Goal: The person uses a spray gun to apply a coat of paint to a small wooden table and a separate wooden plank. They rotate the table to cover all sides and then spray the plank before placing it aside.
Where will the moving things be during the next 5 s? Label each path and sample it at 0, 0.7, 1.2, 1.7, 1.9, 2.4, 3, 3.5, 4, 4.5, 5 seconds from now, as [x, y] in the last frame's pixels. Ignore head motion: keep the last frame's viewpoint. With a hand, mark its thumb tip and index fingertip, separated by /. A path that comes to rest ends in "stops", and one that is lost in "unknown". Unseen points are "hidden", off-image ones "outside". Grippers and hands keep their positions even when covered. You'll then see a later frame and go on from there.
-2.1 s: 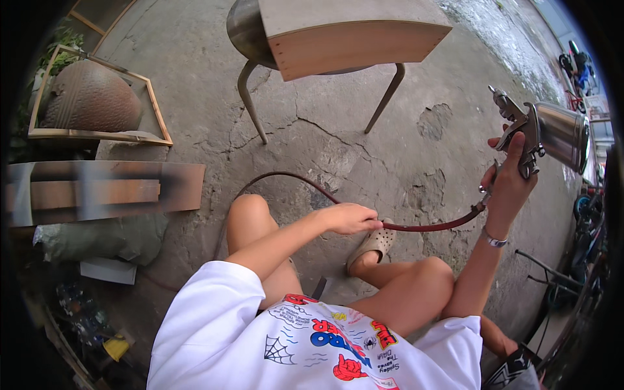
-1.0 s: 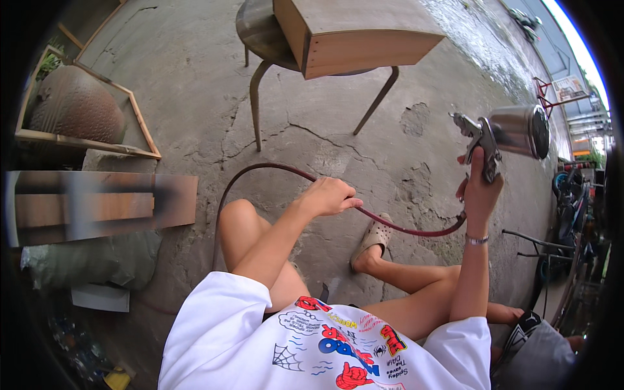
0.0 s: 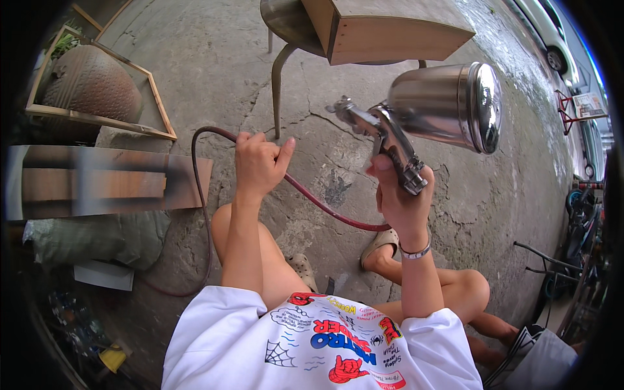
metal spray gun with paint cup: [408, 119] [474, 95] [503, 103] [444, 105] [417, 108] [453, 86] [511, 95] [469, 98] [404, 92] [476, 84] [513, 86]
red air hose: [289, 178] [329, 171] [338, 170] [293, 175] [286, 176] [299, 170] [345, 168] [302, 170] [275, 176] [306, 171] [349, 170]
left hand: [297, 142]/[276, 164] [337, 154]/[317, 165] [346, 154]/[323, 166] [301, 139]/[276, 164] [294, 137]/[272, 163] [306, 139]/[285, 161] [347, 156]/[327, 165] [309, 135]/[287, 160] [278, 135]/[261, 163] [310, 143]/[289, 164] [349, 158]/[327, 167]
right hand: [372, 155]/[375, 155] [451, 106]/[444, 121] [481, 104]/[467, 117] [409, 127]/[406, 133] [379, 139]/[383, 143] [419, 107]/[417, 113] [488, 93]/[476, 110] [439, 113]/[430, 119] [365, 134]/[369, 132] [444, 96]/[438, 107] [488, 86]/[477, 100]

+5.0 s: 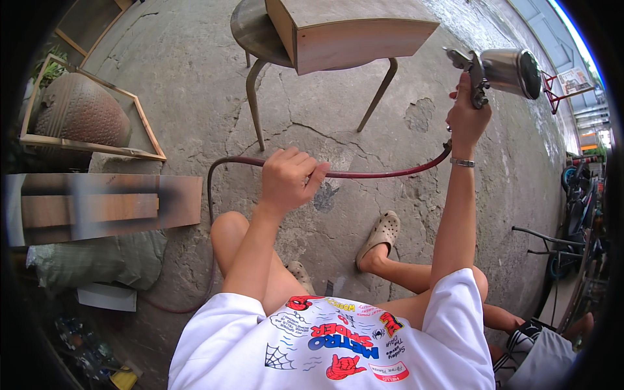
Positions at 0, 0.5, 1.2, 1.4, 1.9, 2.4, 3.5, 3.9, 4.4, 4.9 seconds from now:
metal spray gun with paint cup: [487, 71] [446, 81] [395, 72] [431, 62] [480, 64] [498, 67] [399, 59] [430, 51] [481, 55] [514, 78]
red air hose: [329, 175] [285, 182] [263, 186] [274, 183] [320, 176] [325, 178] [255, 193] [263, 187] [302, 178] [330, 173]
left hand: [327, 163]/[307, 174] [287, 149]/[268, 175] [258, 149]/[245, 177] [273, 152]/[257, 177] [319, 160]/[300, 175] [326, 158]/[304, 176] [245, 154]/[237, 183] [254, 154]/[244, 181] [301, 156]/[282, 176] [326, 162]/[308, 175]
right hand: [461, 75]/[452, 91] [416, 97]/[410, 106] [351, 119]/[357, 113] [393, 90]/[395, 93] [453, 71]/[446, 86] [476, 71]/[464, 88] [358, 107]/[358, 110] [388, 83]/[388, 93] [451, 66]/[444, 91] [484, 70]/[474, 87]

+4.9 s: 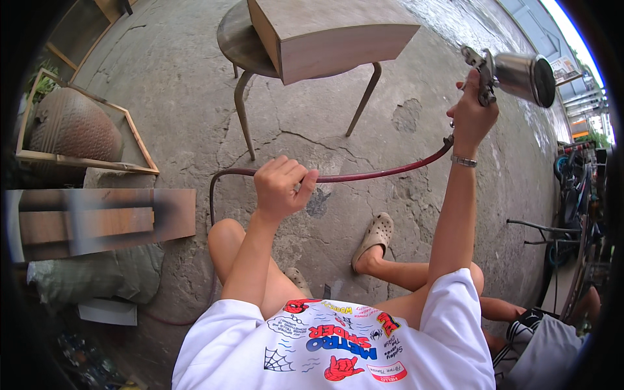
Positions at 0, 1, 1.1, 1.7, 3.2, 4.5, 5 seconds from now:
metal spray gun with paint cup: [496, 73] [367, 96] [407, 83] [484, 81] [428, 86] [344, 119] [402, 95]
red air hose: [320, 179] [254, 208] [262, 203] [309, 184] [283, 195] [249, 206] [264, 196]
left hand: [315, 169]/[298, 182] [244, 172]/[233, 198] [256, 172]/[242, 198] [305, 170]/[287, 185] [282, 170]/[266, 190] [242, 166]/[231, 192] [262, 166]/[248, 189]
right hand: [466, 68]/[457, 86] [333, 148]/[340, 147] [370, 114]/[370, 117] [455, 80]/[446, 93] [401, 103]/[399, 113] [315, 154]/[323, 155] [373, 111]/[373, 121]

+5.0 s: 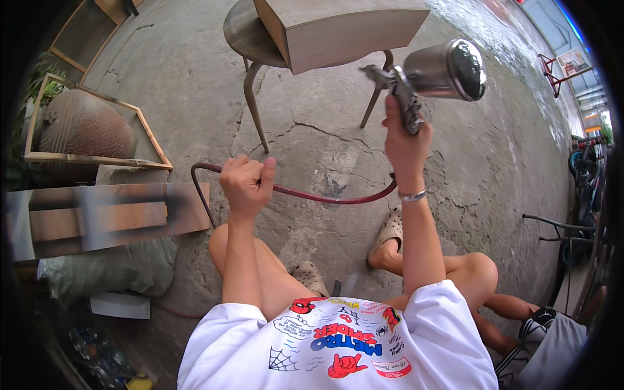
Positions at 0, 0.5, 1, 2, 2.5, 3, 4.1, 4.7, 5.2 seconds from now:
metal spray gun with paint cup: [416, 83] [511, 89] [522, 140] [525, 164] [526, 167] [521, 157] [520, 137] [533, 150] [538, 161]
red air hose: [277, 188] [333, 168] [347, 189] [383, 203] [379, 204] [373, 198] [365, 209] [344, 193] [345, 194]
wooden drawer box: [341, 25] [341, 25] [341, 25] [330, 16] [341, 18] [335, 17] [360, 17] [362, 25] [360, 22]
small round dark table: [262, 43] [262, 43] [262, 43] [262, 57] [291, 72] [287, 72] [297, 68] stops
left hand: [274, 158]/[260, 181] [337, 173]/[329, 167] [326, 146]/[317, 146] [224, 58]/[235, 50] [255, 83]/[263, 72] [228, 78]/[243, 68] [349, 120]/[355, 110] [406, 80]/[389, 73] [399, 71]/[397, 64]
right hand: [387, 100]/[388, 110] [491, 89]/[478, 101] [504, 147]/[487, 148] [508, 179]/[494, 182] [509, 185]/[495, 179] [502, 176]/[489, 168] [503, 145]/[488, 145] [515, 158]/[500, 154] [525, 167]/[509, 162]

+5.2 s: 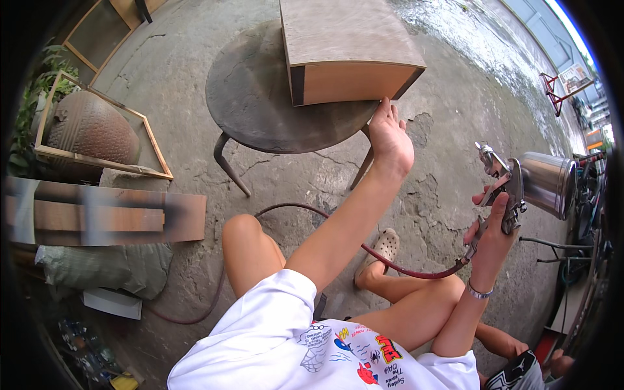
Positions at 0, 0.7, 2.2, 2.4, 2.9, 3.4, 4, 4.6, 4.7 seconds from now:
metal spray gun with paint cup: [522, 182] [522, 179] [520, 179] [520, 176] [518, 173] [517, 175] [521, 177] [531, 198] [531, 197]
red air hose: [324, 214] [347, 229] [352, 218] [350, 216] [356, 215] [364, 216] [355, 215] [376, 221] [378, 221]
wooden drawer box: [348, 49] [341, 31] [328, 102] [319, 105] [315, 99] [313, 90] [313, 101] [303, 88] [306, 85]
left hand: [383, 97]/[384, 90] [340, 79]/[344, 70] [340, 183]/[332, 158] [323, 167]/[324, 159] [309, 150]/[317, 142] [302, 131]/[312, 123] [279, 128]/[288, 127] [274, 107]/[283, 103] [274, 102]/[284, 98]
right hand: [505, 190]/[491, 185] [506, 189]/[490, 185] [506, 190]/[489, 183] [504, 189]/[488, 182] [502, 186]/[487, 179] [503, 187]/[490, 181] [505, 193]/[490, 185] [516, 215]/[500, 204] [517, 216]/[501, 204]

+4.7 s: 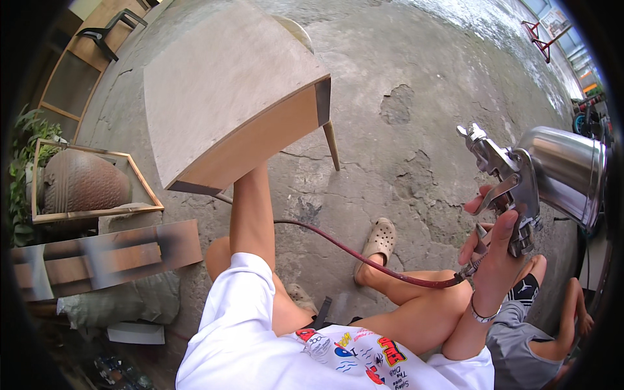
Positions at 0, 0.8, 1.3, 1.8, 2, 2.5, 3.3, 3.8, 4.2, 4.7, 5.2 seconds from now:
metal spray gun with paint cup: [530, 175] [531, 171] [515, 193] [549, 235] [496, 207] [427, 163] [448, 174] [439, 170] [435, 170] [428, 167] [430, 170]
red air hose: [327, 236] [344, 231] [284, 243] [362, 259] [352, 251] [321, 235] [342, 249] [333, 244] stops
wooden drawer box: [234, 99] [261, 65] stops
left hand: [227, 118]/[236, 111] [250, 94]/[261, 84] [387, 217]/[382, 219] [385, 259]/[383, 243] [365, 252]/[365, 232] [319, 240]/[314, 217] [347, 250]/[344, 226] [333, 244]/[328, 224] stops
right hand: [511, 208]/[491, 188] [514, 199]/[493, 179] [485, 228]/[472, 202] [507, 266]/[490, 229] [458, 227]/[445, 224] [401, 188]/[405, 188] [426, 187]/[417, 195] [418, 186]/[412, 197] [417, 182]/[409, 194] [408, 184]/[405, 194] [410, 187]/[405, 198]

